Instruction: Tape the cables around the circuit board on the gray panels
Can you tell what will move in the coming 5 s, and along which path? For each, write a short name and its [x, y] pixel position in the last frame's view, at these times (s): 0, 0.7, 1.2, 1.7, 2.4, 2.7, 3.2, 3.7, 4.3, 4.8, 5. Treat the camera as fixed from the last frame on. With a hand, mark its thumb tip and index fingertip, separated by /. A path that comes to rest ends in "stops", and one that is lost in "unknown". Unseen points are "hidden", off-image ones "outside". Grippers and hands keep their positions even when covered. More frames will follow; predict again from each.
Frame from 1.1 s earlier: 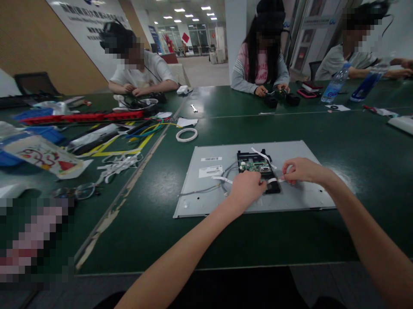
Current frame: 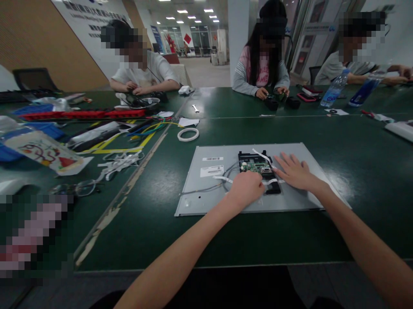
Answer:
white tape strip: [223, 179] [223, 179] [223, 179] [223, 179] [223, 179] [225, 176] [225, 175] [224, 174] [222, 171] [215, 168] [216, 170]
left hand: [261, 182]/[257, 186] [214, 161]/[209, 169] [201, 154]/[198, 148] [193, 149]/[194, 146] [219, 167]/[222, 169] [220, 169]/[222, 173] [221, 172]/[221, 175] [222, 169]/[221, 173] [221, 168]/[219, 171] [213, 162]/[211, 165] [215, 163]/[213, 166]

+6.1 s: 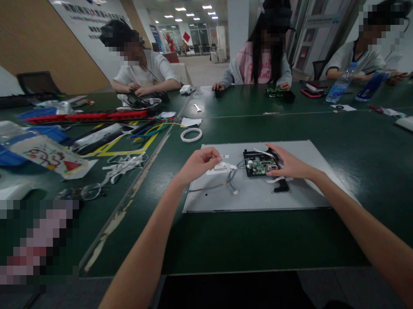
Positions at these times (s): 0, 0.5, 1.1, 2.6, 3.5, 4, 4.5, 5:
white tape strip: [228, 165] [235, 171] [241, 180] [237, 176] [238, 165] [238, 167] [235, 167] [226, 172]
left hand: [222, 160]/[219, 164] [229, 164]/[225, 167] [241, 175]/[240, 177] [239, 178]/[239, 180] [231, 184]/[232, 180] [228, 186]/[228, 185] [226, 170]/[228, 173] [223, 163]/[223, 168]
right hand: [270, 174]/[267, 143] [269, 170]/[267, 142] [247, 186]/[241, 174] [250, 189]/[240, 186] [259, 171]/[250, 167] [255, 175]/[246, 171] [252, 175]/[242, 170] [241, 182]/[231, 179]

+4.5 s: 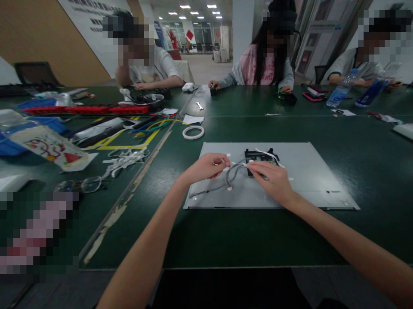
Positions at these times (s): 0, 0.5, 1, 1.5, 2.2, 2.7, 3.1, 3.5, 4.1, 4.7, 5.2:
white tape strip: [237, 165] [229, 170] [231, 175] [232, 169] [233, 174] [233, 175] [232, 179] [232, 179] [232, 180] [237, 183] [237, 183]
left hand: [229, 167]/[231, 170] [226, 160]/[226, 166] [229, 167]/[230, 169] [226, 161]/[226, 164] [233, 179]/[237, 172] [228, 179]/[234, 175] [225, 179]/[231, 177] [231, 175]/[231, 174] stops
right hand: [255, 173]/[245, 168] [243, 180]/[233, 176] [242, 187]/[234, 185] [246, 177]/[236, 174] [245, 182]/[238, 181] [244, 183]/[237, 182] [242, 187]/[236, 187] [243, 190]/[236, 189] [242, 196]/[232, 184] [279, 153]/[275, 150] [272, 157]/[268, 150]

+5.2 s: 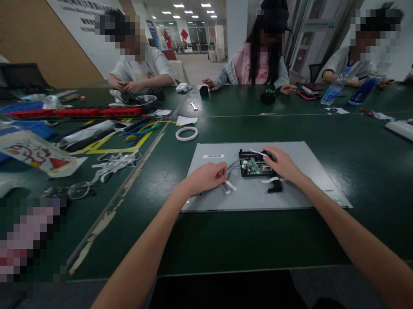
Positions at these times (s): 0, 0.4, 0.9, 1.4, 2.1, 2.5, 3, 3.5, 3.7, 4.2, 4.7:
left hand: [226, 177]/[224, 177] [226, 178]/[224, 178] [227, 178]/[224, 179] [227, 178]/[224, 179] [228, 178]/[224, 180] [227, 178]/[224, 180] [228, 178]/[224, 180] [227, 178]/[225, 179] [227, 178]/[224, 180] [219, 172]/[217, 175] [212, 166]/[208, 168]
right hand: [265, 158]/[261, 151] [265, 158]/[261, 152] [264, 155]/[263, 155] [264, 155]/[259, 152] [262, 154]/[256, 151] [264, 154]/[257, 150] [282, 171]/[271, 162] [286, 175]/[273, 168] [289, 174]/[276, 170] [285, 176]/[275, 167] [263, 215]/[250, 190]

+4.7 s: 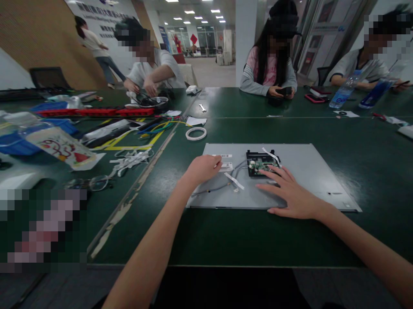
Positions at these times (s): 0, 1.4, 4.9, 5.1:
gray metal panel: [266, 176] [350, 149] [353, 145] [353, 145]
circuit board in black holder with cables: [263, 166] [360, 153] [315, 140] [282, 167]
white tape strip: [272, 156] [272, 156] hidden [292, 158]
white tape strip: hidden hidden [323, 159] [301, 183]
left hand: [221, 164]/[217, 166] [226, 174]/[224, 175] [228, 173]/[225, 174] [226, 167]/[222, 169]
right hand: [270, 213]/[257, 188] [341, 163]/[348, 155] [331, 146]/[332, 135] [297, 167]/[290, 156]

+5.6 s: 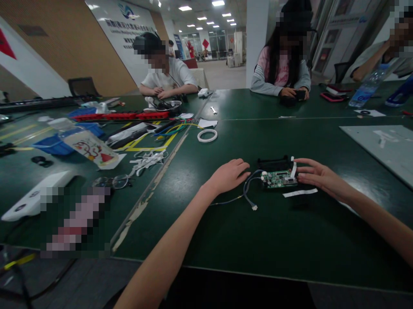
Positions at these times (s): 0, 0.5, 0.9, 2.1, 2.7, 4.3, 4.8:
white tape strip: [383, 136] [383, 136] [383, 136] [383, 136] [383, 136] [385, 135] [294, 152]
white tape strip: [294, 167] [299, 165] [310, 161] [293, 168] stops
left hand: [249, 174]/[250, 170] [261, 189]/[267, 173] [261, 189]/[266, 173] unknown
right hand: [302, 176]/[295, 160] [301, 172]/[297, 168] [316, 160]/[308, 158] [306, 156]/[306, 150] [389, 151]/[406, 144] [383, 138]/[386, 134] [306, 147]/[296, 139]

